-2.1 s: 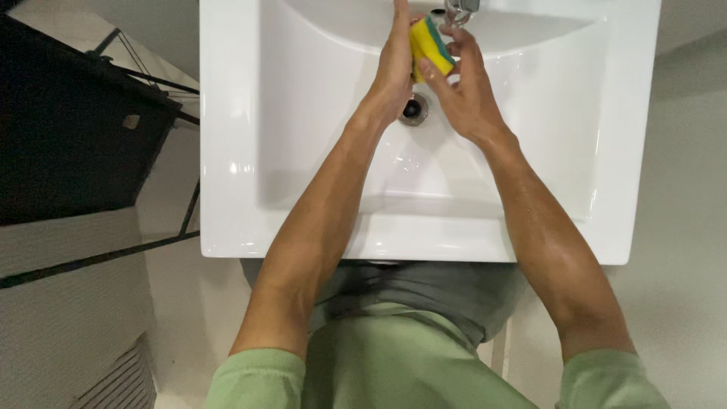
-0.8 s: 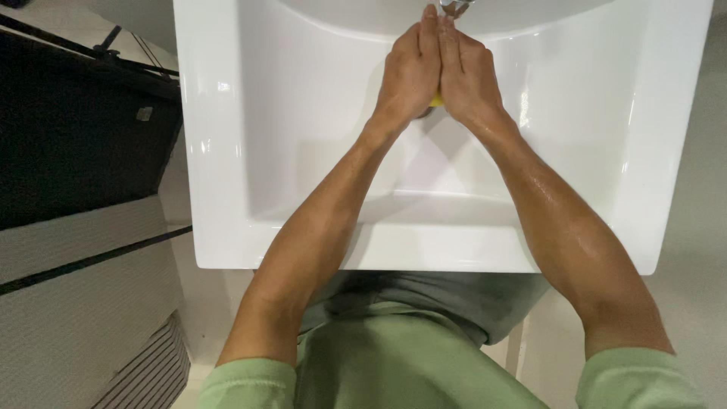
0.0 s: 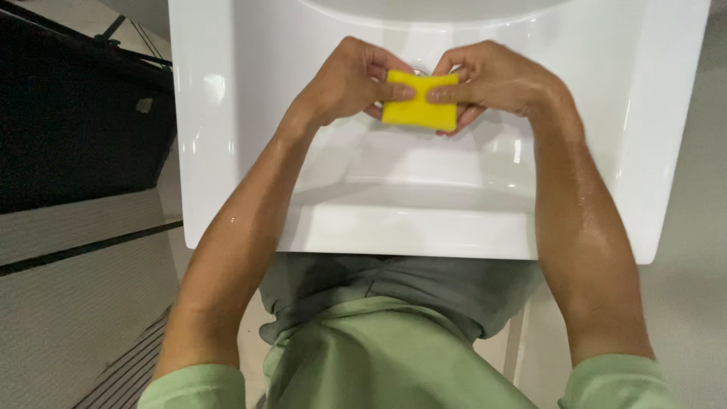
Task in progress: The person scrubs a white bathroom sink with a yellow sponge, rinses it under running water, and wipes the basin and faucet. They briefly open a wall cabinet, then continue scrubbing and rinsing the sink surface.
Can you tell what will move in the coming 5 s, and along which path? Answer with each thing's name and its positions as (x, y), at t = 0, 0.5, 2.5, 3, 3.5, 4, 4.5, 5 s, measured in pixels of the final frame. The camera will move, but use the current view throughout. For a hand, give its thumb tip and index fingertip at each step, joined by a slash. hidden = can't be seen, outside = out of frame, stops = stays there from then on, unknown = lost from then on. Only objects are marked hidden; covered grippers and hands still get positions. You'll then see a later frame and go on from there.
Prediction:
yellow and green sponge: (420, 100) (407, 132) (432, 142) stops
green dish soap pouch: hidden hidden hidden (540, 7) (475, 70) (473, 86) (464, 83) (465, 85)
left hand: (408, 86)/(406, 74) (384, 128)/(383, 115) outside (527, 176)/(531, 166) (461, 120)/(454, 103) (456, 123)/(453, 111) (459, 110)/(450, 94) (452, 100)/(451, 111)
right hand: (425, 92)/(428, 90) (427, 135)/(425, 113) unknown

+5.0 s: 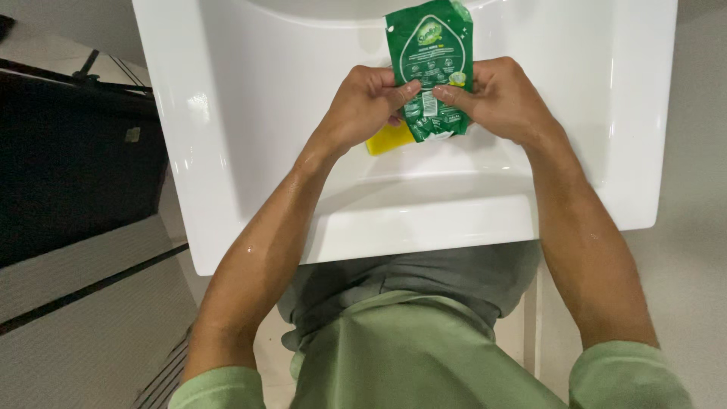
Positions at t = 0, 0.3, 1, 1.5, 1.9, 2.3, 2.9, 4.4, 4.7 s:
green dish soap pouch: (431, 72) (429, 82) (421, 99) (431, 92) (428, 106) (434, 111) (448, 140) (416, 152) (415, 150)
left hand: (418, 88)/(420, 100) (422, 97)/(417, 81) (417, 103)/(402, 82) (417, 87)/(407, 75) (415, 99)/(406, 92) (419, 96)/(410, 94) (395, 95)/(383, 99) (353, 126)/(353, 117) (352, 126)/(353, 117)
right hand: (437, 94)/(435, 89) (434, 102)/(437, 100) (435, 105)/(436, 99) (434, 87)/(438, 71) (425, 101)/(428, 86) (426, 100)/(426, 90) (434, 130)/(434, 123) (384, 144)/(400, 143) (384, 142)/(398, 138)

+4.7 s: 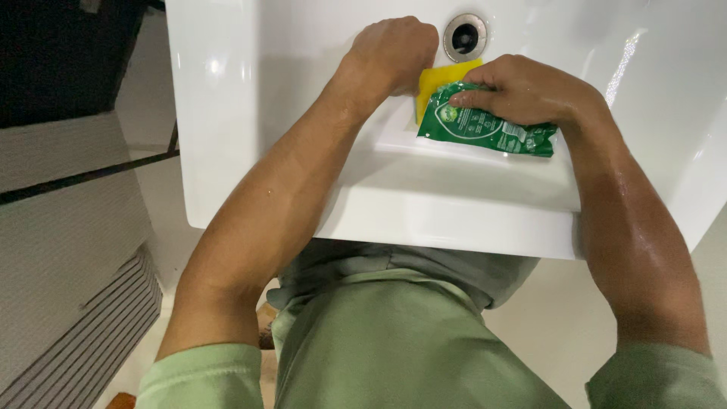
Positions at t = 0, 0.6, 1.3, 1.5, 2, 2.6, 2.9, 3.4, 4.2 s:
green dish soap pouch: (484, 122) (490, 129) (497, 133) (510, 116) (517, 115) (520, 120) (532, 73) outside outside
left hand: (411, 76)/(415, 66) (407, 81)/(413, 65) (409, 88)/(414, 69) (409, 88)/(410, 71) (408, 88)/(409, 71) (403, 89)/(411, 71) (406, 89)/(415, 61) (411, 88)/(418, 55) (469, 48)/(452, 29)
right hand: (454, 104)/(464, 103) (458, 115)/(464, 114) (461, 122)/(463, 117) (478, 101)/(481, 100) (485, 103)/(482, 97) (507, 107)/(507, 94) (543, 63)/(547, 45) outside outside

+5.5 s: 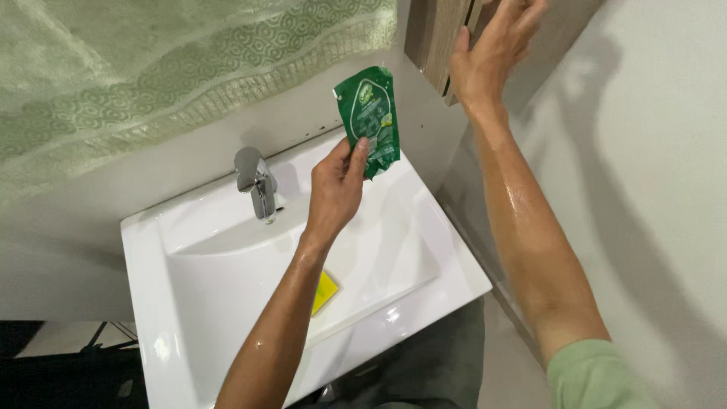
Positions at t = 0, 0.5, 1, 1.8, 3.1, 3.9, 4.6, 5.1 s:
green dish soap pouch: (369, 120) (397, 122) (455, 131) (528, 116) outside outside outside hidden
wooden cabinet door: (538, 45) (521, 31) (601, 76) (692, 65) (692, 65) (692, 65) outside outside
left hand: (365, 144)/(373, 139) (393, 146)/(394, 134) (440, 159)/(440, 152) (493, 145)/(494, 144) (486, 195)/(486, 188) (459, 172)/(460, 165) (385, 229)/(385, 222) (320, 277)/(321, 271)
right hand: (467, 36)/outside (490, 66)/(513, 31) (576, 122)/(616, 108) (694, 118)/(715, 112) (514, 11)/outside (630, 36)/(659, 13) (643, 92)/(660, 76) (514, 59)/(545, 12)

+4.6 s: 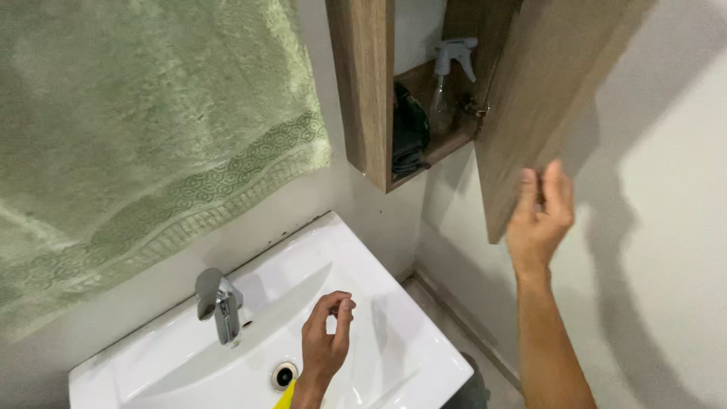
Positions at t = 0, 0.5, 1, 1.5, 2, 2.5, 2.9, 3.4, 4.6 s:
yellow and green sponge: (285, 399) (285, 399) (285, 399) (320, 372) (329, 370) (309, 346) (298, 333) (293, 331) (294, 326)
wooden cabinet door: (551, 91) (478, 80) (449, 124) hidden hidden hidden hidden hidden hidden
left hand: (347, 302)/(347, 295) (292, 357)/(294, 350) (267, 373)/(268, 362) (305, 367)/(301, 352) (331, 401)/(319, 367) (308, 359)/(301, 340) (296, 339)/(288, 324) (286, 337)/(284, 320) (285, 337)/(279, 320)
right hand: (531, 170)/(543, 157) (432, 151)/(447, 117) (382, 180)/(375, 148) (331, 375)/(301, 352) (346, 372)/(324, 356) (327, 354)/(304, 336) (301, 321)/(296, 319) (295, 327)/(281, 319) (304, 337)/(296, 310)

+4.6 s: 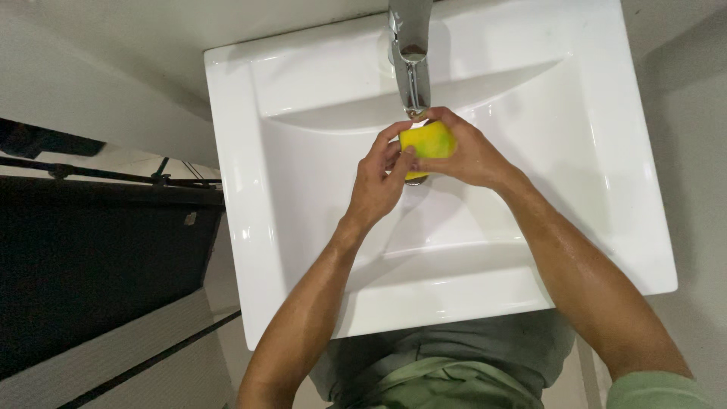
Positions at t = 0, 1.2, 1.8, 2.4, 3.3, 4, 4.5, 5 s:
yellow and green sponge: (426, 145) (425, 160) (426, 169) (417, 163) (412, 149) (419, 148) (382, 127) (307, 92)
left hand: (408, 151)/(406, 125) (406, 144)/(413, 133) (406, 140)/(412, 136) (403, 137)/(401, 123) (415, 150)/(400, 117) (403, 139)/(408, 139) (397, 175)/(399, 176) (385, 163)/(373, 162)
right hand: (421, 162)/(425, 121) (427, 142)/(417, 140) (419, 145)/(418, 144) (418, 149)/(410, 125) (424, 148)/(415, 111) (416, 151)/(430, 108) (412, 129)/(393, 109) (340, 118)/(312, 108)

